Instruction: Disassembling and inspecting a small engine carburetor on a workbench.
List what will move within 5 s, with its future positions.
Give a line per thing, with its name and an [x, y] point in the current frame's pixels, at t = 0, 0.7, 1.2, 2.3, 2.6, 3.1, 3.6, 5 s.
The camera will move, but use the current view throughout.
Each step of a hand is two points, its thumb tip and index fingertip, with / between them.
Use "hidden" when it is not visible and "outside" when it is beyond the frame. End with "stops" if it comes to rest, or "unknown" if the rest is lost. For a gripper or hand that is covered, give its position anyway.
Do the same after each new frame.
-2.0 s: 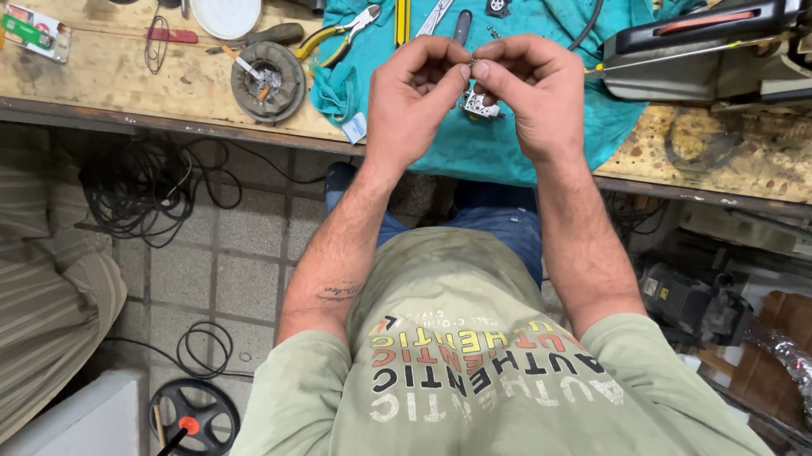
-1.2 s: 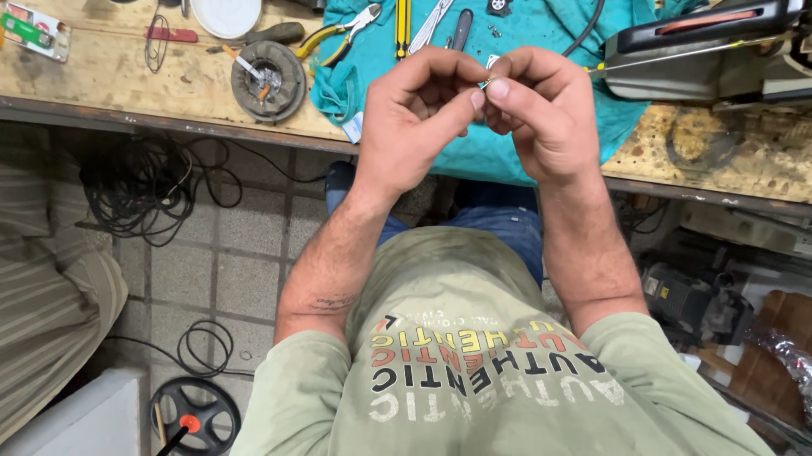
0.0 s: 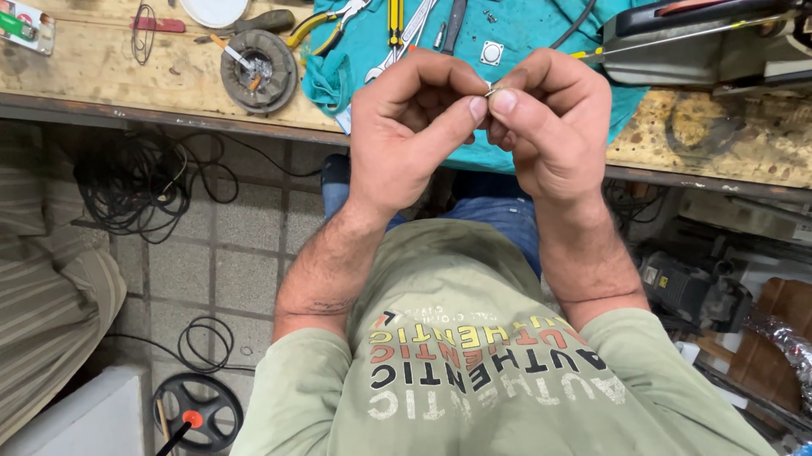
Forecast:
tiny metal metering lever with needle: [490, 92] [495, 126] [500, 146] [509, 121] [510, 113] [498, 101] [496, 107] [486, 122]
left hand: [474, 111]/[473, 90] [479, 142]/[472, 114] [482, 153]/[472, 140] [490, 136]/[481, 115] [491, 127]/[482, 106] [485, 122]/[483, 101] [478, 130]/[476, 117] [470, 133]/[469, 120]
right hand: [506, 100]/[508, 98] [500, 131]/[514, 123] [499, 131]/[514, 147] [524, 125]/[521, 113] [524, 118]/[521, 106] [514, 108]/[517, 100] [511, 113]/[509, 102] [501, 125]/[492, 120]

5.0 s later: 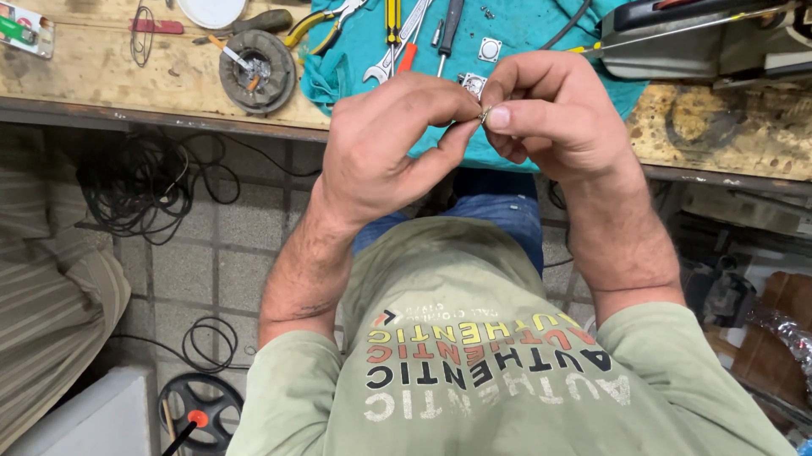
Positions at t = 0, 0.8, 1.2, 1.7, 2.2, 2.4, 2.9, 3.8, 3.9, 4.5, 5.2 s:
tiny metal metering lever with needle: [486, 114] [482, 113] [477, 98] [482, 78] [470, 73] stops
left hand: [469, 125]/[468, 111] [464, 118]/[467, 106] [466, 105]/[466, 89] [471, 85]/[476, 69] [464, 79]/[464, 69] stops
right hand: [501, 117]/[492, 112] [495, 116]/[489, 109] [490, 98]/[486, 95] [494, 78]/[489, 77] [482, 69]/[477, 67] [481, 71]/[474, 70] [483, 68]/[476, 70] stops

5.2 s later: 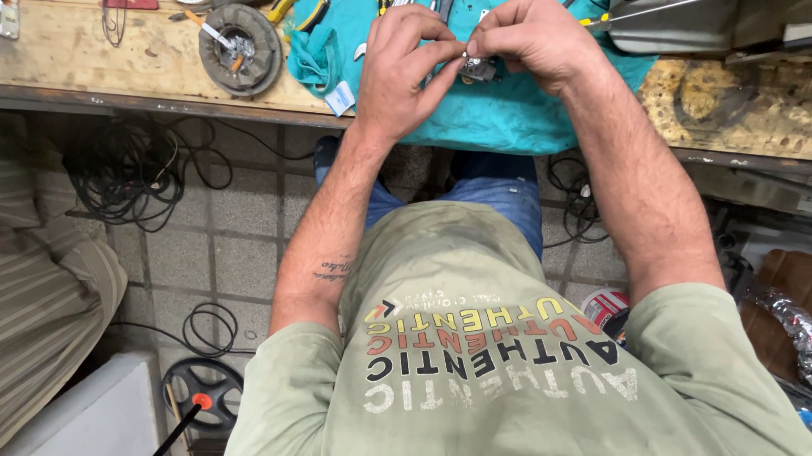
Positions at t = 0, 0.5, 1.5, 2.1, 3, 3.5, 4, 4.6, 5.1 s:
right hand: [482, 48]/[478, 51] [480, 49]/[475, 49] [478, 49]/[478, 53] [478, 47]/[476, 50] [474, 36]/[467, 34] [477, 38]/[471, 28] [478, 41]/[471, 29] [476, 43]/[469, 33] [475, 42]/[467, 35]

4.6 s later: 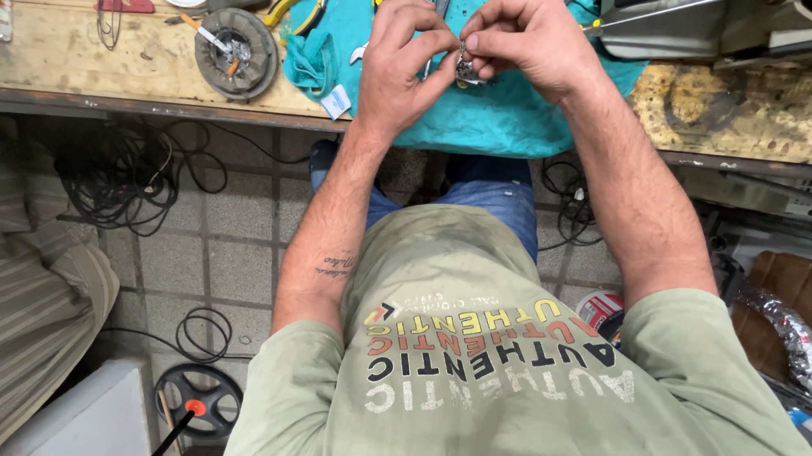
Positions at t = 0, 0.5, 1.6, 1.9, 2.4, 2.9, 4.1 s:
tiny metal metering lever with needle: [462, 48] [460, 49] [460, 50] [456, 42] [451, 40] [447, 30] [444, 18]
small silver carburetor body: [469, 72] [469, 72] [469, 72] [469, 72] [469, 72] [469, 72] [507, 71]
left hand: [458, 58]/[455, 46] [454, 60]/[453, 49] [453, 59]/[452, 53] [451, 51]/[448, 43] [444, 49]/[443, 41] [440, 41]/[439, 34] [435, 31]/[433, 16]
right hand: [476, 46]/[468, 36] [475, 45]/[467, 38] [474, 41]/[466, 37] [497, 15]/[497, 18] [515, 5]/outside [519, 14]/outside [508, 102]/[521, 65]

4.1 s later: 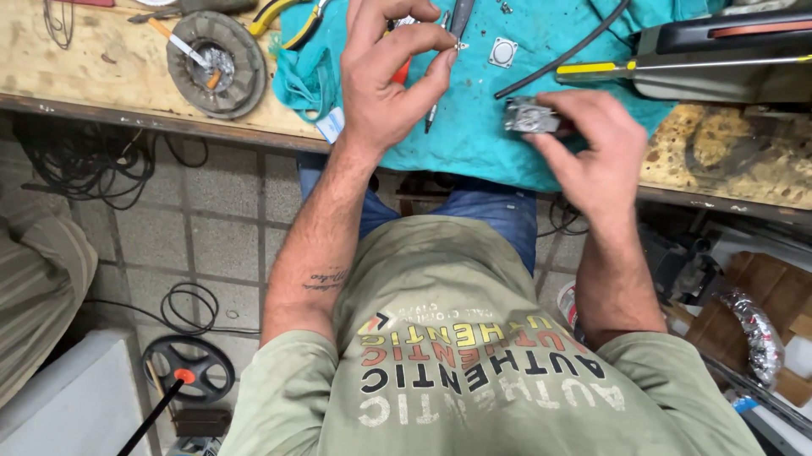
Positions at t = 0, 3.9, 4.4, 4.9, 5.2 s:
tiny metal metering lever with needle: [462, 46] [433, 17] [425, 25] [419, 32] [442, 43]
small silver carburetor body: [530, 118] [500, 116] [500, 116] [500, 116] [502, 137]
left hand: [451, 58]/[450, 44] [422, 31]/[417, 15] [412, 26]/[405, 17] [410, 45]/[405, 36] [433, 58]/[429, 43]

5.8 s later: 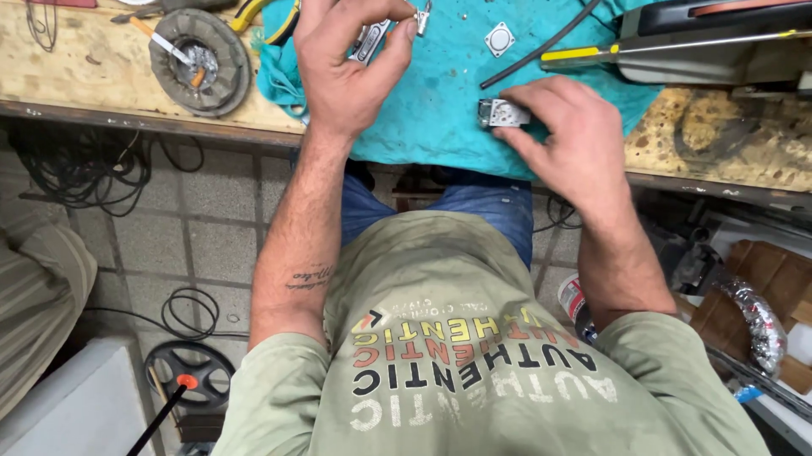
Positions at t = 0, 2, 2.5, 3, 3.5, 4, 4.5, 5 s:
tiny metal metering lever with needle: [420, 15] [406, 3] [426, 14] [466, 54] [481, 87] [488, 99] [504, 102] [499, 91]
small silver carburetor body: [505, 114] [502, 95] stops
left hand: [410, 30]/[405, 17] [398, 18]/[390, 2] [415, 27]/[411, 17] [456, 64]/[455, 54] [473, 95]/[472, 87] [481, 108]/[481, 102] [493, 113]/[493, 101] [487, 99]/[487, 93]
right hand: [500, 132]/[511, 93] [552, 17]/[558, 21] [575, 39]/[584, 40] unknown

